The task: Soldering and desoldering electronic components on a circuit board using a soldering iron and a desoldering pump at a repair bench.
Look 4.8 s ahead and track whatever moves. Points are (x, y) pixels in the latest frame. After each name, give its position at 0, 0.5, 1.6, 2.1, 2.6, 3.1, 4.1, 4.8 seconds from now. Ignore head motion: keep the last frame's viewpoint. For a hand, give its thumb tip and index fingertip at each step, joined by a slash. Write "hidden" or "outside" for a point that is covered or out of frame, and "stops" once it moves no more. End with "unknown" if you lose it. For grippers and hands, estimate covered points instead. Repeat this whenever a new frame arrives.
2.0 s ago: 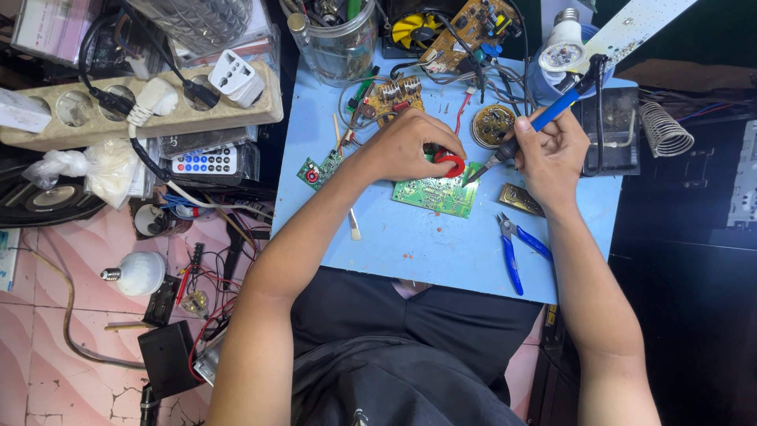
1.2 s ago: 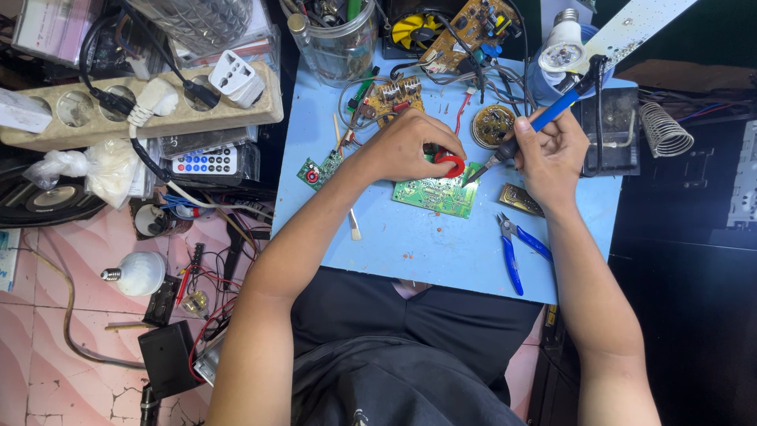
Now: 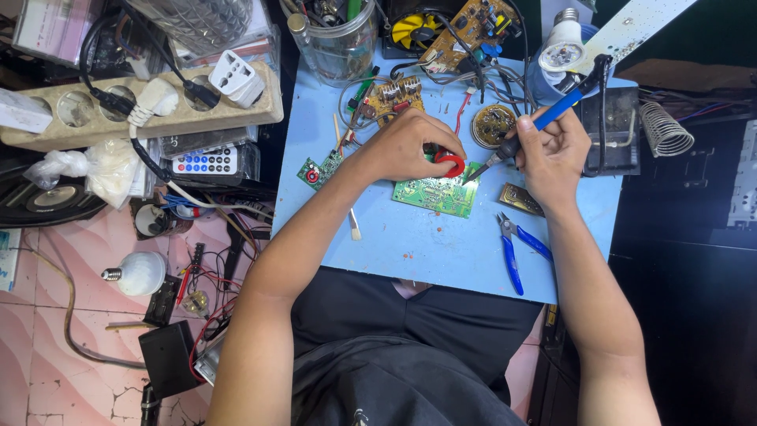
right hand: (525, 115)/(527, 121) (528, 116)/(530, 121) (515, 130)/(512, 133) stops

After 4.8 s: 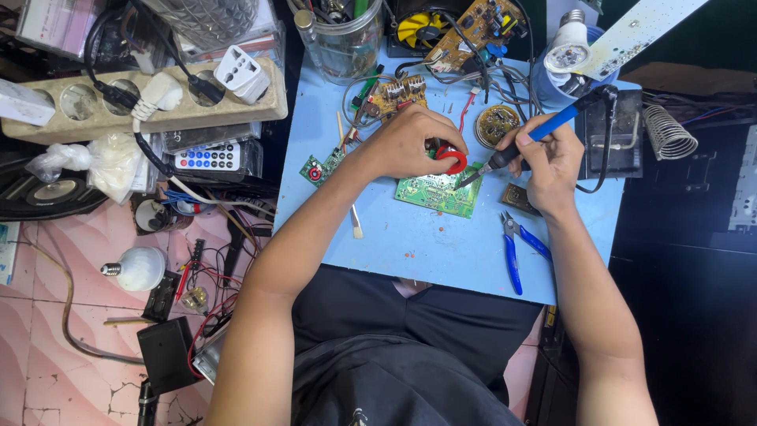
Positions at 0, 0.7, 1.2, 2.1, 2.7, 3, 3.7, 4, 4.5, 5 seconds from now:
blue-handled soldering iron: (531, 135) (554, 134) (571, 132) (563, 169) (535, 163) (539, 167) (546, 161) (533, 166) (528, 167) (539, 157)
red solder wire spool: (451, 160) (453, 161) (457, 153) (472, 109) (489, 128) (497, 145) (486, 147) (484, 141) (486, 135) (480, 144)
left hand: (456, 158)/(468, 154) (457, 160)/(469, 154) (460, 151)/(471, 144) (466, 119)/(470, 118) (490, 145)/(499, 154) (497, 166)/(506, 172) (498, 153)/(503, 148) (495, 147)/(500, 143) (489, 145)/(499, 144) (489, 145)/(500, 144)
right hand: (522, 132)/(521, 132) (548, 128)/(544, 129) (568, 121)/(562, 120) (546, 145)/(545, 143) (516, 144)/(515, 135) (523, 145)/(517, 142) (528, 139)/(525, 137) (517, 145)/(516, 137) (512, 148)/(509, 138) (521, 141)/(518, 138)

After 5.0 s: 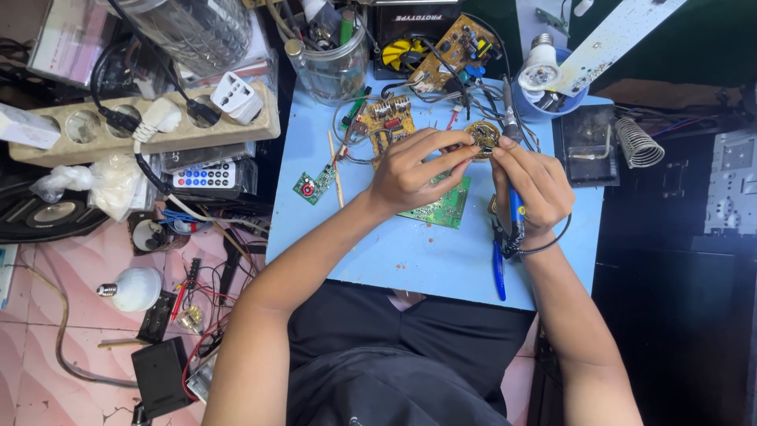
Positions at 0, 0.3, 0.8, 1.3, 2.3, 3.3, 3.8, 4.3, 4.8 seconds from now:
blue-handled soldering iron: (513, 166) (512, 165) (555, 144) (570, 137) (555, 131) (549, 131) (534, 133) (488, 152) (482, 155)
red solder wire spool: (459, 155) (459, 148) (430, 140) (405, 152) (402, 144) (405, 154) (393, 159) (380, 164) (378, 161)
left hand: (468, 156)/(477, 155) (459, 148)/(471, 144) (432, 131)/(442, 122) (407, 150)/(417, 133) (401, 133)/(421, 144) (403, 150)/(415, 142) (404, 163)/(408, 150) (395, 161)/(399, 159) (391, 155)/(394, 158)
right hand: (496, 152)/(493, 149) (494, 150)/(493, 146) (536, 133)/(558, 128) (565, 129)/(577, 126) (558, 123)/(562, 118) (549, 125)/(550, 118) (515, 131)/(534, 120) (476, 154)/(483, 142) (466, 161)/(475, 148)

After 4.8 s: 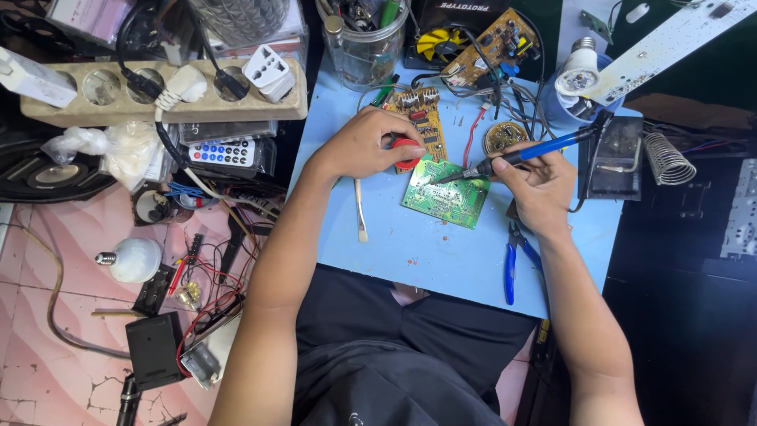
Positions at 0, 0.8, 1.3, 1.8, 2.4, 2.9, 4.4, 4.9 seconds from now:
blue-handled soldering iron: (513, 157) (505, 166) (506, 166) (521, 156) (529, 157) (527, 158) (519, 163) (519, 164)
red solder wire spool: (407, 154) (409, 167) (421, 175) (426, 171) (436, 174) (436, 184) (440, 195) (441, 195)
left hand: (421, 149)/(424, 152) (434, 174)/(427, 175) (446, 184)/(442, 181) (442, 184)/(443, 171) (445, 180)/(454, 172) (444, 189)/(452, 182) (450, 198)/(457, 192) (450, 198)/(457, 193)
right hand: (496, 162)/(507, 150) (489, 173)/(503, 156) (492, 168)/(508, 156) (509, 154)/(524, 148) (517, 153)/(528, 148) (514, 157)/(525, 149) (505, 163)/(517, 155) (505, 163)/(516, 154)

